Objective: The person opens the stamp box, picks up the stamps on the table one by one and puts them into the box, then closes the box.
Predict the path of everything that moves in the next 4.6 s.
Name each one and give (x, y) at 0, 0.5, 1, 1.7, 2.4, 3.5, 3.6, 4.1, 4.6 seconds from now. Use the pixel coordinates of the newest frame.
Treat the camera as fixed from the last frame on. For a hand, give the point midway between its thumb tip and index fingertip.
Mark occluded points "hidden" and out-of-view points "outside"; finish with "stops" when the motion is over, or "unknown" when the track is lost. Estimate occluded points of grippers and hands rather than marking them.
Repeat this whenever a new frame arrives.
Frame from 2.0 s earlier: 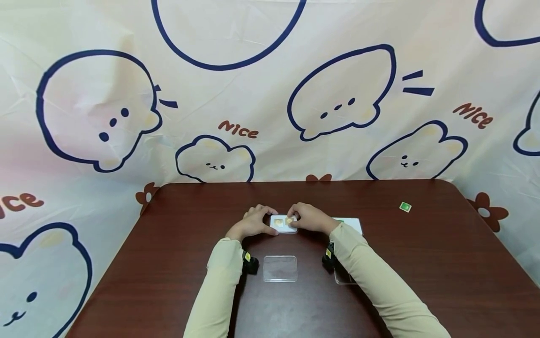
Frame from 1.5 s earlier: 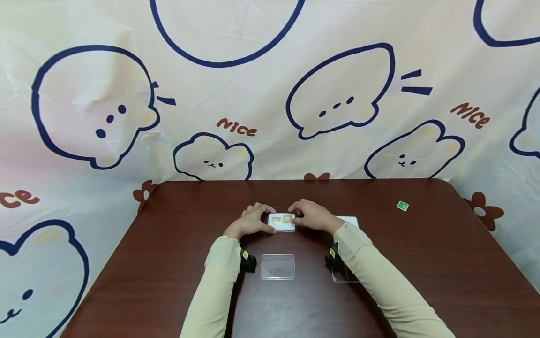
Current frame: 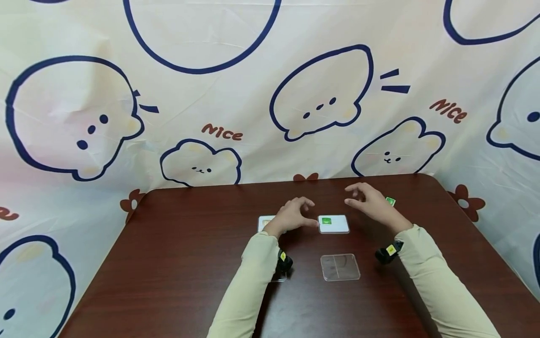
green stamp: (391, 201) (391, 201) (390, 201) (390, 202) (373, 204) (342, 220) stops
left hand: (312, 215) (316, 222) stops
right hand: (340, 196) (367, 192) (383, 200) (385, 203) (368, 205) (335, 221) stops

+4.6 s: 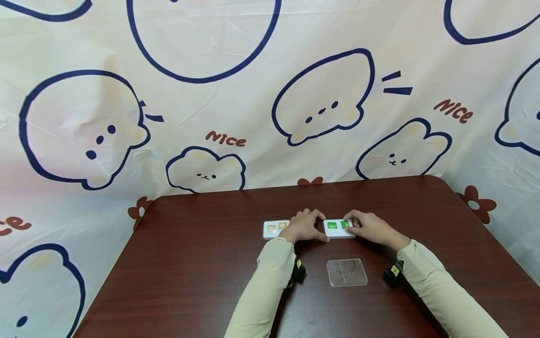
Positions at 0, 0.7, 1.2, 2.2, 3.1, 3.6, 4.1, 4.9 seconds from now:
clear plastic lid: (347, 272) (347, 272) (347, 272) (347, 273) (348, 241) (342, 227) stops
right hand: (340, 225) (343, 226) (343, 241) (348, 272) (350, 239) (344, 227) (341, 226) (340, 226)

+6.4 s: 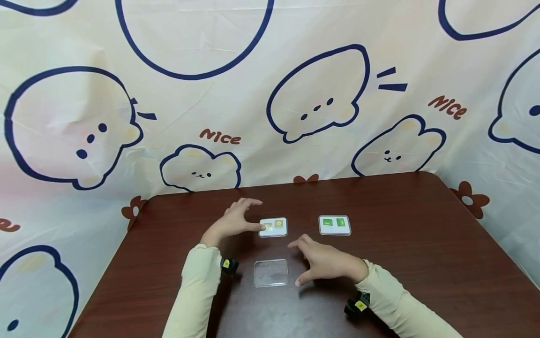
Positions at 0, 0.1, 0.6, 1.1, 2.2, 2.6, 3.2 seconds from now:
clear plastic lid: (271, 272) (271, 272) (271, 272) (270, 273) (274, 242) (273, 227) (272, 226)
left hand: (258, 216) (254, 219) (253, 225) (256, 226) stops
right hand: (286, 266) (283, 269) (277, 275) (276, 274) (279, 240) (278, 228) (276, 225)

